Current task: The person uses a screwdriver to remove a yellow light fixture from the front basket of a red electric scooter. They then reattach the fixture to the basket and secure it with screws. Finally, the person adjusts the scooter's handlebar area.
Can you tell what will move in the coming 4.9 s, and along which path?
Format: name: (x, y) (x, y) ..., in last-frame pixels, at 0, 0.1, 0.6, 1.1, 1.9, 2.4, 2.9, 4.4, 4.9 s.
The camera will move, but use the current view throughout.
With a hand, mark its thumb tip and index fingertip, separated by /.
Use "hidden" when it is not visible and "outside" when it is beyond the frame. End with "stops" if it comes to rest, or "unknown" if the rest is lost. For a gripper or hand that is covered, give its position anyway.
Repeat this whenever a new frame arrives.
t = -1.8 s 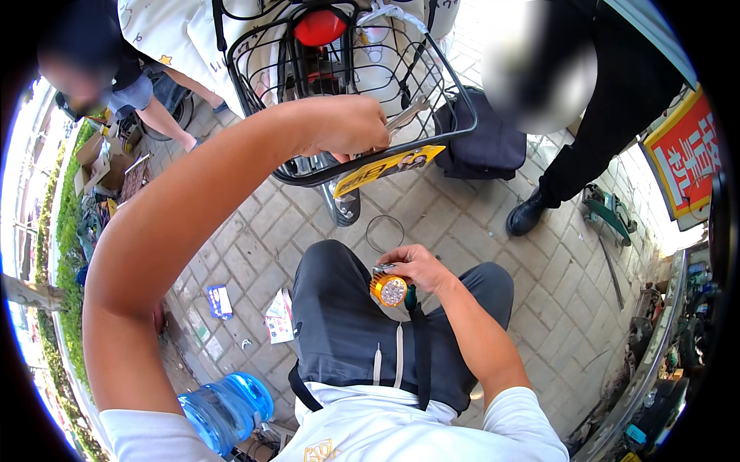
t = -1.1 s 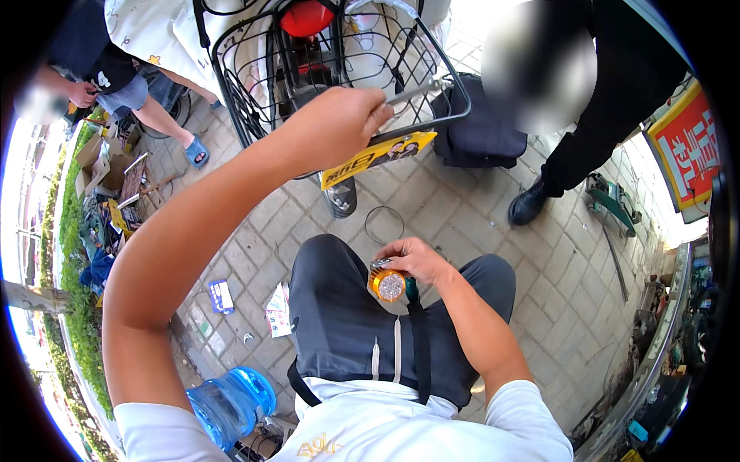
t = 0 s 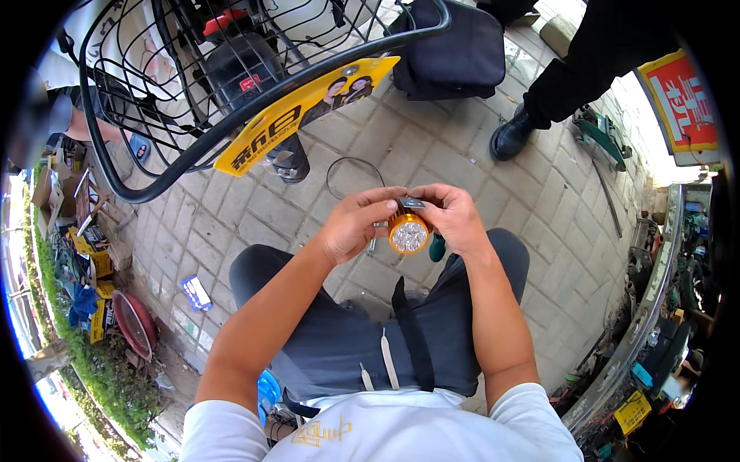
gold LED lamp with metal bracket: (408, 230) (402, 228) (383, 210) (373, 212) (373, 216) (385, 205) (380, 207) (333, 199) (313, 168)
green-handled screwdriver: (437, 245) (431, 245) (460, 216) (400, 202) (422, 256) (416, 256) (422, 253) (403, 261) (388, 240)
left hand: (390, 196)/(404, 191) (388, 201)/(402, 197) (369, 185)/(385, 180) (363, 185)/(377, 183) (367, 192)/(378, 189) (371, 195)/(379, 181) (372, 200)/(377, 182) (344, 221)/(309, 168) (324, 196)/(260, 161)
right hand: (415, 204)/(409, 196) (408, 202)/(402, 196) (459, 161)/(446, 170) (405, 212)/(413, 215) (390, 219)/(392, 235) (395, 212)/(395, 230) (397, 213)/(401, 231) (415, 297)/(417, 256) (407, 283)/(406, 234)

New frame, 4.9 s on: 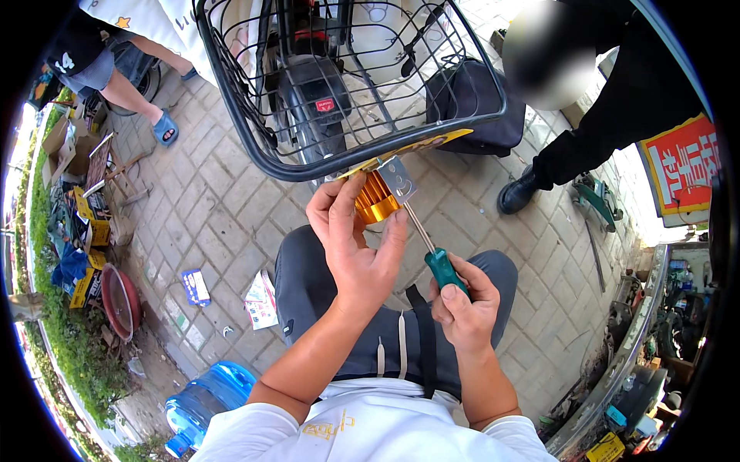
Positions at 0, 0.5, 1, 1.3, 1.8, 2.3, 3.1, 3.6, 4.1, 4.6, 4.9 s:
gold LED lamp with metal bracket: (380, 193) (383, 183) (390, 180) stops
small metal nut: hidden hidden hidden hidden hidden hidden hidden hidden hidden (391, 301) (288, 193)
left hand: (402, 216)/(363, 176) (414, 238)/(374, 193) (367, 252)/(369, 249) (381, 304)/(382, 298) (396, 323)/(397, 318) (387, 319)/(386, 315) (365, 324)/(363, 323) (367, 334)/(371, 334) (370, 329)/(367, 326) (388, 309)/(391, 306) (294, 201)/(293, 192)
right hand: (448, 290)/(448, 256) (452, 284)/(455, 252) (462, 283)/(457, 251) (464, 282)/(462, 243) (445, 300)/(451, 254) (446, 292)/(452, 252) (455, 284)/(460, 253) (445, 290)/(451, 256) (456, 288)/(458, 261) (455, 296)/(454, 265) (441, 285)/(439, 260)

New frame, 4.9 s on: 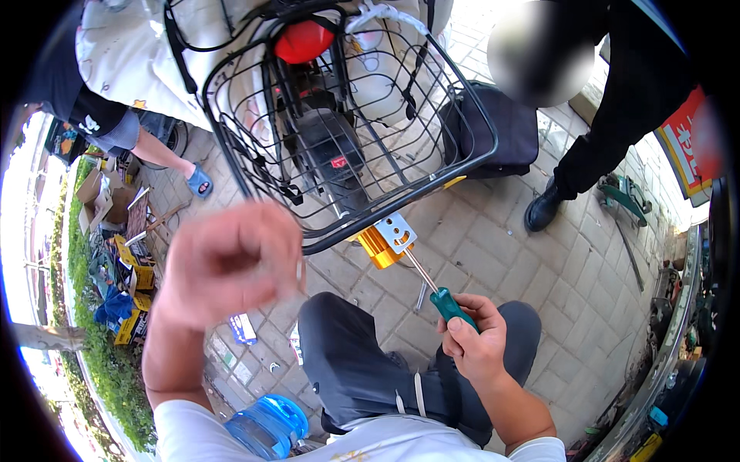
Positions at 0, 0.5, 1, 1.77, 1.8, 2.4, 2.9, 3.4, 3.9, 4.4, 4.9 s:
green-handled screwdriver: (441, 297) (455, 295) (459, 306) (467, 332) (466, 331) (453, 330) (458, 336) (455, 326) (437, 316) (430, 304) (422, 307)
small metal nut: (299, 271) hidden hidden hidden hidden (383, 223) hidden hidden hidden hidden hidden
left hand: (305, 277)/(302, 271) (389, 209)/(392, 205) (387, 209)/(392, 207) (361, 231)/(379, 228) (363, 232)/(380, 228) (371, 224)/(383, 217) (375, 219)/(389, 214) (368, 227)/(383, 220) (362, 217)/(386, 206) (359, 224)/(382, 211) (356, 217)/(378, 206)
right hand: (455, 321)/(454, 298) (467, 319)/(466, 297) (470, 331)/(471, 307) (472, 348)/(475, 325) (473, 348)/(474, 326) (464, 345)/(461, 325) (461, 353)/(466, 332) (468, 346)/(461, 319) (449, 332)/(442, 312) (430, 324)/(436, 292) (443, 312)/(419, 297)

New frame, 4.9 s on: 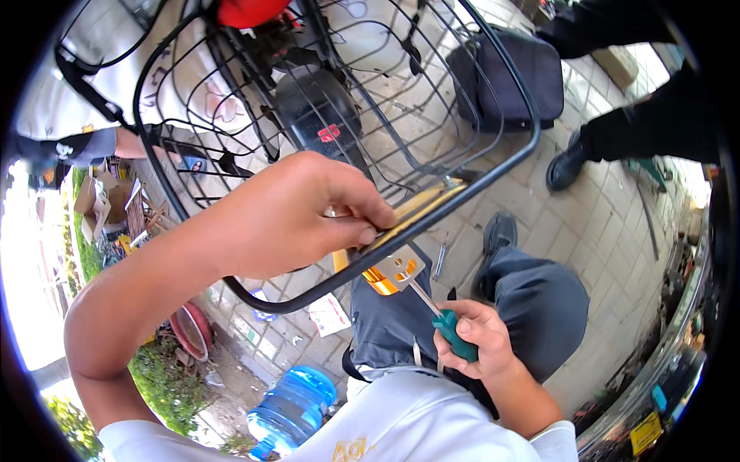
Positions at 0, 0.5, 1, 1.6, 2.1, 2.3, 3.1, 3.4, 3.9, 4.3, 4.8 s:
green-handled screwdriver: (444, 320) (466, 325) (468, 327) (467, 328) (473, 326) (473, 323) (469, 321) (469, 327) (476, 324) stops
left hand: (362, 241)/(390, 222) (375, 249)/(394, 242) (368, 256)/(380, 250) (367, 251)/(360, 245) (348, 256)/(360, 246) (356, 250)/(360, 239) (362, 255)/(365, 243) (364, 258)/(360, 243) (369, 257)/(364, 244) (360, 257)/(357, 241) (357, 263)/(354, 250)
right hand: (467, 327)/(441, 307) (481, 343)/(477, 319) (484, 346)/(479, 323) (484, 344)/(478, 322) (492, 335)/(479, 316) (496, 330)/(479, 314) (466, 343)/(480, 317) (492, 339)/(474, 318) (471, 345)/(491, 321) (464, 341)/(489, 321) (463, 340)/(486, 318)

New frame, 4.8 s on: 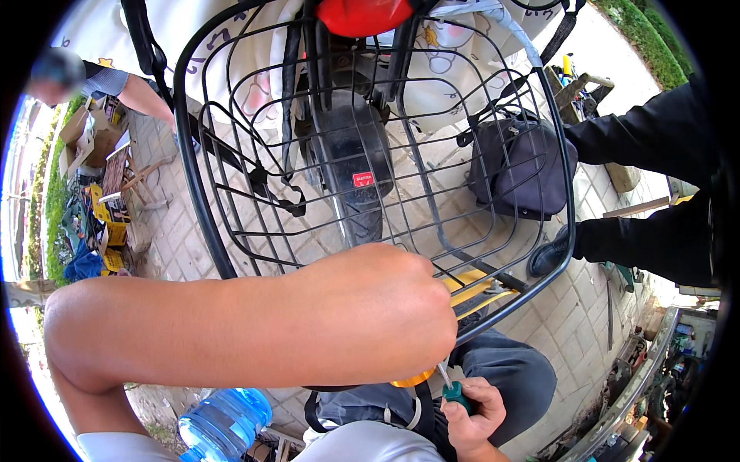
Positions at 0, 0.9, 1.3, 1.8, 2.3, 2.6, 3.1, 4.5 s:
gold LED lamp with metal bracket: (413, 379) (413, 379) (413, 379) (413, 379) (413, 379) (413, 379) (413, 379) (428, 346)
green-handled screwdriver: (452, 390) (451, 393) (450, 392) (449, 392) (448, 392) (448, 384) (448, 372) (450, 385)
left hand: (387, 338)/(388, 327) (395, 345)/(393, 330) (388, 350)/(394, 338) (392, 346)/(395, 336) (392, 340)/(397, 323) (400, 328)/(403, 315) (377, 418)/(365, 376) (398, 320)/(447, 285)
right hand: (444, 406)/(466, 389) (457, 408)/(461, 390) (454, 408)/(459, 390) (457, 407)/(459, 390) (459, 405)/(455, 390) (447, 400)/(454, 384) (453, 387)/(456, 373) (462, 396)/(452, 377)

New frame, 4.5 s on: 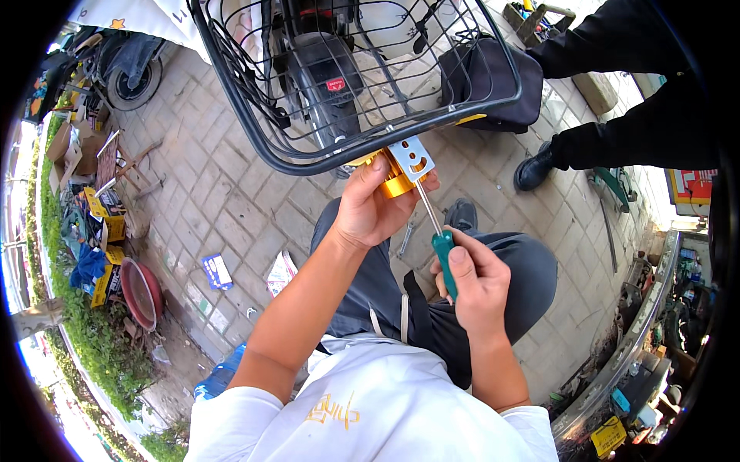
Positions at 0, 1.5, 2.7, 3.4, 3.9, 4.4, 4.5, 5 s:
gold LED lamp with metal bracket: (401, 169) (408, 156) (405, 165) stops
green-handled screwdriver: (443, 241) hidden (446, 264) (442, 237) (441, 238) (438, 238) (439, 237) (446, 238)
silver wrench: (406, 239) hidden hidden (303, 265) (380, 81) (373, 98) (377, 90) (395, 97)
left hand: (371, 157)/(415, 138) (411, 141)/(436, 141) (397, 245)/(396, 250) (356, 274)/(363, 261) (392, 118)/(385, 112) (410, 116)/(378, 129) (407, 114)/(378, 127) (411, 117)/(385, 129)
right hand: (458, 249)/(444, 235) (465, 226)/(470, 210) (450, 289)/(448, 252) (450, 261)/(445, 230) (448, 260)/(442, 229) (444, 260)/(439, 229) (447, 258)/(439, 229) (448, 264)/(453, 236)

